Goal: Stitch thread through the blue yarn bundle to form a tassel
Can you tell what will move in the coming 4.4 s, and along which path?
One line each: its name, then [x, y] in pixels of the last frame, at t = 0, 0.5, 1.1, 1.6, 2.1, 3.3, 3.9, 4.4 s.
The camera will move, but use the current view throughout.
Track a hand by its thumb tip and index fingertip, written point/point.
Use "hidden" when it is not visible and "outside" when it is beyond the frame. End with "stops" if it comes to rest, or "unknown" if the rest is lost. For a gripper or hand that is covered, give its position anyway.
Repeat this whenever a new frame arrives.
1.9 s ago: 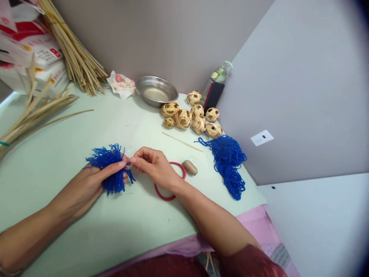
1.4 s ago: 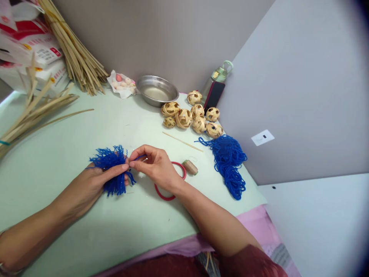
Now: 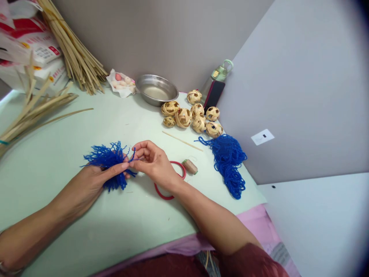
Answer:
left hand: [134, 164]/[128, 167] [127, 154]/[124, 149] [131, 161]/[125, 158] [130, 160]/[122, 156] [128, 160]/[125, 160] [125, 160]/[124, 159] [133, 166]/[128, 169] [131, 159]/[125, 159]
right hand: [121, 169]/[133, 151] [121, 172]/[131, 158] [119, 165]/[132, 158] [117, 164]/[131, 172] [118, 164]/[130, 162] [123, 172]/[130, 169] [122, 155]/[131, 158] [127, 164]/[132, 161]

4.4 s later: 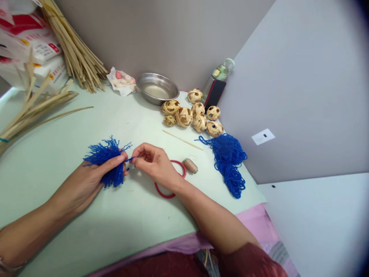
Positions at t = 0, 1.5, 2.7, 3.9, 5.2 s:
right hand: [127, 163]/[132, 160] [121, 169]/[129, 162] [126, 168]/[130, 163] [118, 165]/[131, 162] [120, 169]/[130, 164]

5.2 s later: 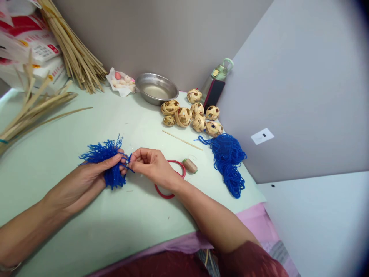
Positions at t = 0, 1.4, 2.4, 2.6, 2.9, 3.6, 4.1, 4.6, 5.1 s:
left hand: [125, 154]/[123, 153] [131, 157]/[127, 162] [132, 163]/[127, 161] [132, 164]/[125, 169] [129, 160]/[126, 162] [136, 167]/[126, 173] [127, 157]/[124, 154] [131, 159]/[126, 168] [132, 159]/[129, 165]
right hand: [120, 170]/[130, 165] [129, 157]/[134, 160] [122, 160]/[129, 160] [120, 163]/[128, 161] [123, 166]/[128, 163] [120, 158]/[130, 157] [123, 163]/[130, 165] [123, 160]/[130, 159] [132, 144]/[138, 145]

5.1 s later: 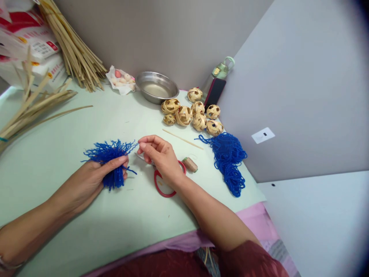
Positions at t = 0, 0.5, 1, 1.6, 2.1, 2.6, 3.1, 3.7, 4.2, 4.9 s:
left hand: [133, 157]/[129, 164] [131, 157]/[125, 161] [131, 157]/[126, 153] [129, 158]/[125, 155] [132, 158]/[126, 154] [127, 153]/[125, 155] [129, 154]/[126, 157] [131, 167]/[125, 162] [128, 160]/[123, 154] [130, 158]/[124, 157]
right hand: [132, 143]/[138, 144] [119, 159]/[130, 164] [121, 156]/[133, 163] [120, 168]/[129, 163] [125, 164]/[133, 163] [120, 169]/[130, 166] [117, 166]/[130, 165] [127, 162]/[130, 160] [117, 167]/[129, 156] [125, 150]/[134, 149]

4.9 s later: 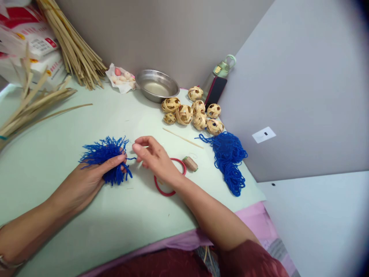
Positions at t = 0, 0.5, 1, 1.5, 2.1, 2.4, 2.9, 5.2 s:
left hand: [130, 157]/[124, 156] [129, 155]/[125, 155] [125, 154]/[123, 152] [123, 146]/[127, 143] [127, 156]/[125, 152] [122, 153]/[123, 150] [128, 156]/[126, 160] [122, 155]/[119, 151]
right hand: [125, 149]/[134, 148] [118, 157]/[129, 158] [118, 166]/[126, 162] [120, 165]/[130, 163] [116, 164]/[130, 161] [117, 165]/[130, 161] [119, 163]/[131, 161] [129, 165]/[133, 171]

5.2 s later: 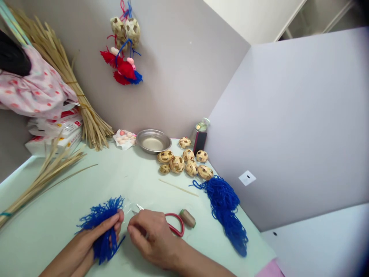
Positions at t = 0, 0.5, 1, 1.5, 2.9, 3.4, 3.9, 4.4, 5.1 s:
frayed blue yarn tassel: [104, 228] [105, 228] [110, 232] [108, 231] [109, 231] [108, 231] [110, 232] [110, 234] [107, 232]
left hand: [120, 218]/[117, 213] [127, 219]/[124, 217] [127, 222]/[126, 217] [124, 219]/[122, 214] [129, 220]/[124, 218] [127, 220]/[124, 217] [131, 226]/[125, 224] [129, 225]/[124, 225] [126, 223]/[122, 222]
right hand: [127, 232]/[130, 238] [124, 222]/[130, 226] [124, 218]/[131, 227] [115, 241]/[127, 230] [115, 237]/[128, 232] [117, 233]/[127, 231] [122, 225]/[132, 232] [117, 232]/[126, 226] [115, 241]/[128, 230]

